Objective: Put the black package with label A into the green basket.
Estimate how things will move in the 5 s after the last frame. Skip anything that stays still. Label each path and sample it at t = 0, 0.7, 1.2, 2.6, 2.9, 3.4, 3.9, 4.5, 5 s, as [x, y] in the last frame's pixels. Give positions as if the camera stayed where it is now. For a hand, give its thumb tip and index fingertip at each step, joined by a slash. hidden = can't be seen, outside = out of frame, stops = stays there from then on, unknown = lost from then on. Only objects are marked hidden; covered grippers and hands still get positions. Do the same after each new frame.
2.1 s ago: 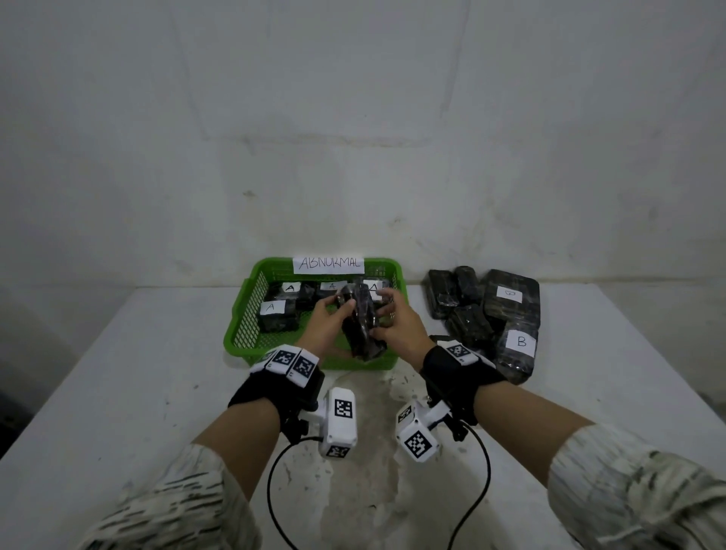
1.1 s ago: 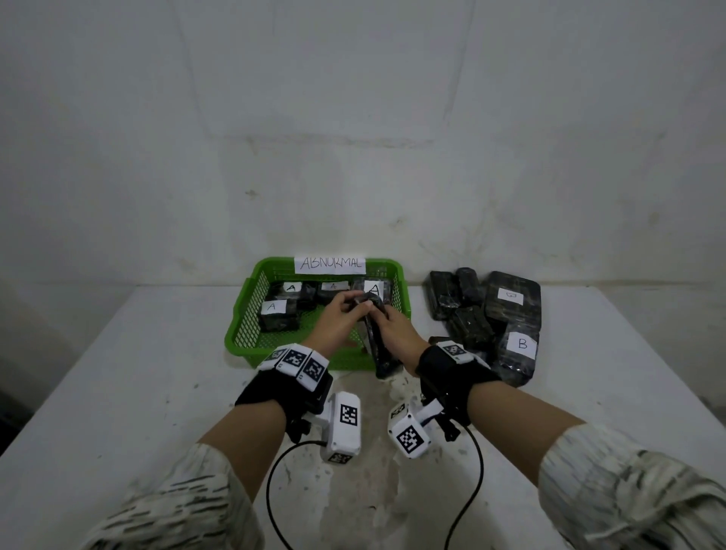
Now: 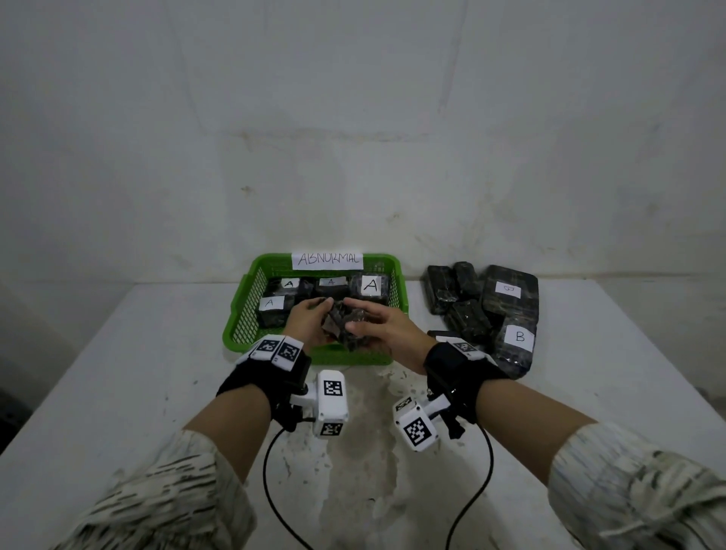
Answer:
slim black package labeled A: [346, 322] [373, 316] [359, 324] [322, 302] [315, 304] stops
black package with red A label: [468, 320] [468, 320] [468, 320] [468, 320] [468, 320] [468, 320] [468, 320] [421, 287] [389, 310]
left hand: [332, 301]/[332, 302] [364, 283]/[368, 279] [342, 281]/[348, 284] [277, 300]/[229, 293] [295, 292]/[251, 286] [434, 313]/[396, 304] [442, 319]/[402, 305] [402, 271]/[389, 269] [387, 288]/[381, 278]
right hand: [348, 328]/[342, 301] [384, 341]/[371, 304] [380, 334]/[371, 308] [339, 300]/[349, 306] [362, 286]/[365, 284] [453, 310]/[470, 288] [460, 320]/[471, 309] [438, 273]/[431, 282] [391, 276]/[378, 294]

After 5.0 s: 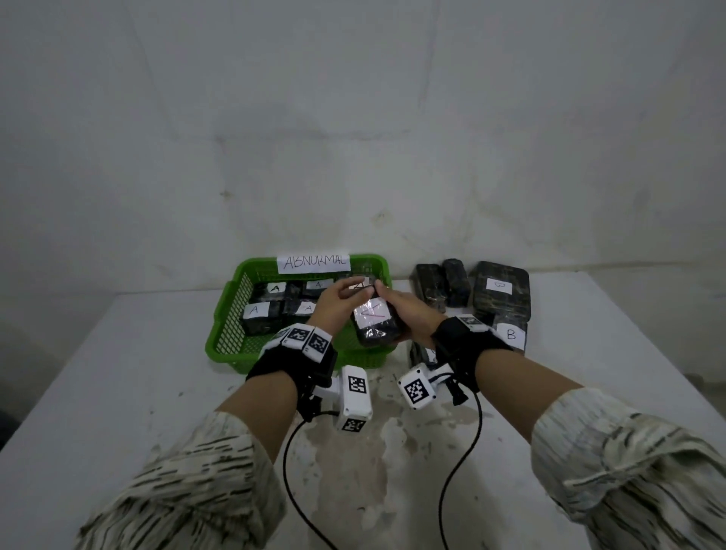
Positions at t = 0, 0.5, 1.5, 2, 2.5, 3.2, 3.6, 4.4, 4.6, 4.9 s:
black package with red A label: [373, 314] [370, 310] [361, 305] [358, 304] [362, 311] [356, 308] [354, 312] stops
left hand: [369, 292]/[364, 281] [362, 292]/[359, 282] [354, 301]/[348, 280] [331, 285]/[337, 272] [342, 291]/[344, 285] [343, 299]/[340, 277] [348, 298]/[347, 274] [346, 288]/[347, 277] [346, 286]/[354, 280] [348, 293]/[355, 280]
right hand: [373, 280]/[361, 297] [369, 288]/[361, 293] [352, 319]/[351, 298] [368, 275]/[365, 288] [359, 288]/[352, 298] [344, 318]/[346, 304] [352, 298]/[363, 274] [357, 289]/[355, 293] [351, 291]/[347, 293] [351, 308]/[348, 295]

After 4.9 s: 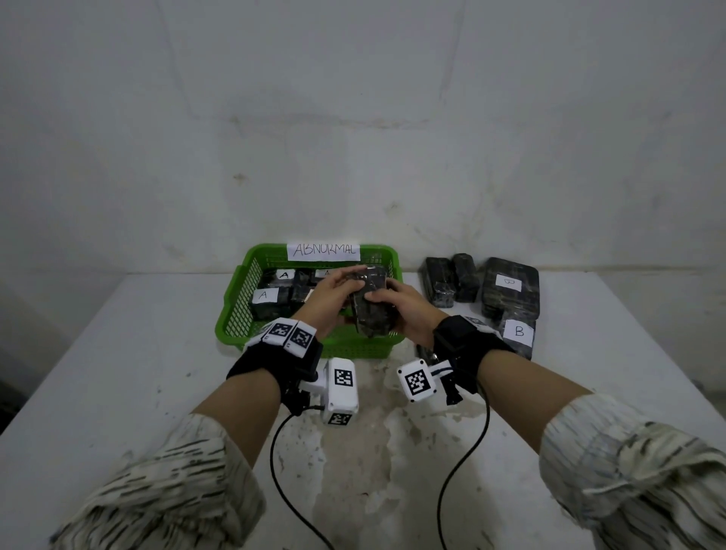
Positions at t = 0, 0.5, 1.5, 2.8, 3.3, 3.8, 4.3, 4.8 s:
left hand: [362, 281]/[369, 269] [359, 291]/[356, 262] [347, 261]/[367, 275] [352, 271]/[366, 288] [364, 284]/[368, 291] [359, 289]/[352, 276] [352, 287]/[353, 293] [364, 301]/[367, 300]
right hand: [364, 296]/[361, 284] [358, 295]/[361, 279] [370, 273]/[362, 274] [352, 287]/[371, 272] [357, 279]/[366, 282] [361, 298]/[361, 291] [374, 287]/[363, 309] [384, 268]/[369, 306]

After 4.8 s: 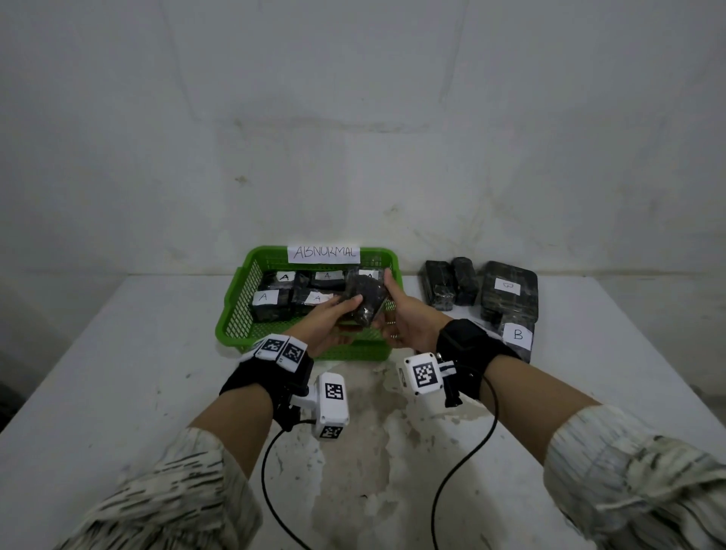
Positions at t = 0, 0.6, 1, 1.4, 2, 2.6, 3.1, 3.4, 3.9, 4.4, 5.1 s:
black package with red A label: [364, 298] [364, 298] [364, 301] [365, 306] [358, 306] [358, 317] [357, 306] [356, 310] [360, 307] [364, 304] [364, 297]
left hand: [363, 303]/[366, 302] [361, 291]/[367, 301] [352, 284]/[364, 300] [357, 292]/[354, 292] [343, 293]/[345, 300] [348, 305]/[331, 295] [315, 304]/[303, 303] [330, 335]/[323, 334] [326, 340]/[317, 338] [329, 341]/[319, 340] [312, 329]/[307, 349]
right hand: [384, 271]/[368, 308] [367, 291]/[370, 321] [349, 292]/[373, 286] [357, 307]/[357, 294] [370, 312]/[381, 291] [369, 324]/[360, 302] [352, 301]/[369, 310] [363, 307]/[367, 311] unknown

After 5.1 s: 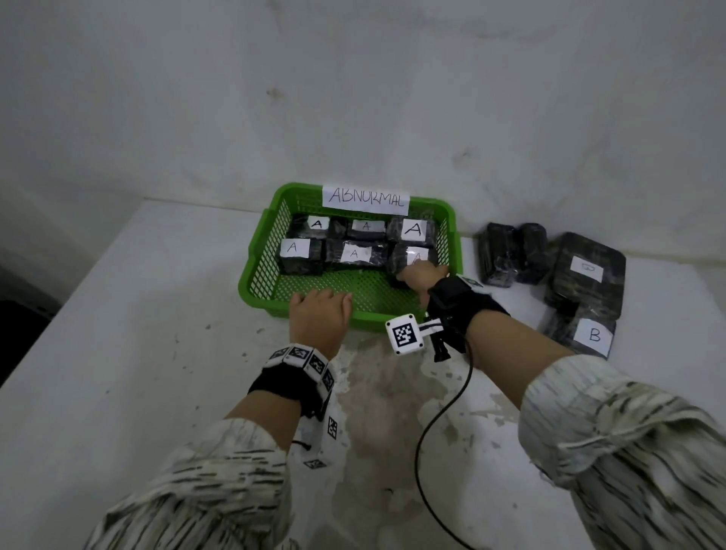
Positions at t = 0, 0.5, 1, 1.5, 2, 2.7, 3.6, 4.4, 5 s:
black package with red A label: [410, 261] [425, 264] stops
long black package labeled A: [498, 254] [498, 254] [501, 251] [499, 251] [457, 252] [429, 291] [423, 284] [421, 283] [400, 293]
left hand: [348, 298]/[339, 318] [440, 303]/[428, 299] [462, 293]/[439, 270] [469, 289]/[441, 271] [449, 225]/[418, 219] [424, 255]/[422, 241] [420, 274]/[411, 237] [409, 292]/[393, 253] [403, 253]/[382, 251]
right hand: [412, 269]/[410, 261] [469, 253]/[474, 234] [494, 271]/[518, 257] [510, 250]/[517, 251] [484, 291]/[473, 272] [439, 248]/[418, 250] [419, 276]/[410, 271] [406, 318]/[419, 273] [440, 250]/[422, 260]

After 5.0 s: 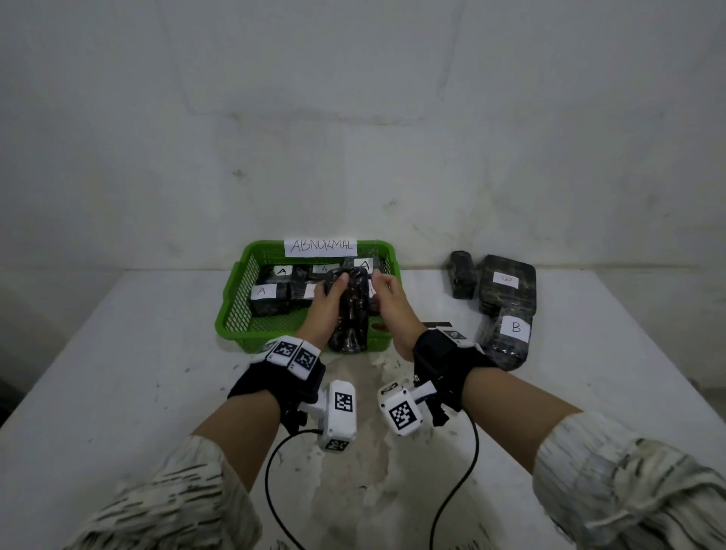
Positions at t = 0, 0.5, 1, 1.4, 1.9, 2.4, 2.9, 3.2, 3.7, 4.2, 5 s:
long black package labeled A: [351, 308] [353, 297] [358, 291] [350, 295] [348, 311] [354, 313] [349, 302] [348, 307] [364, 316] [360, 315] [349, 307]
left hand: [344, 272]/[332, 277] [344, 264]/[341, 271] [351, 287]/[338, 272] [349, 302]/[324, 272] [351, 276]/[342, 275] [354, 286]/[349, 279] [353, 292]/[338, 279] [330, 276]/[345, 285] [357, 287]/[364, 301] [363, 295]/[362, 295] [348, 293]/[355, 304]
right hand: [369, 264]/[361, 278] [352, 285]/[357, 271] [356, 294]/[360, 272] [344, 318]/[361, 275] [352, 292]/[361, 285] [349, 301]/[363, 278] [346, 324]/[345, 291] [344, 297]/[353, 268] [364, 284]/[364, 296] [358, 306]/[352, 300] [344, 315]/[355, 288]

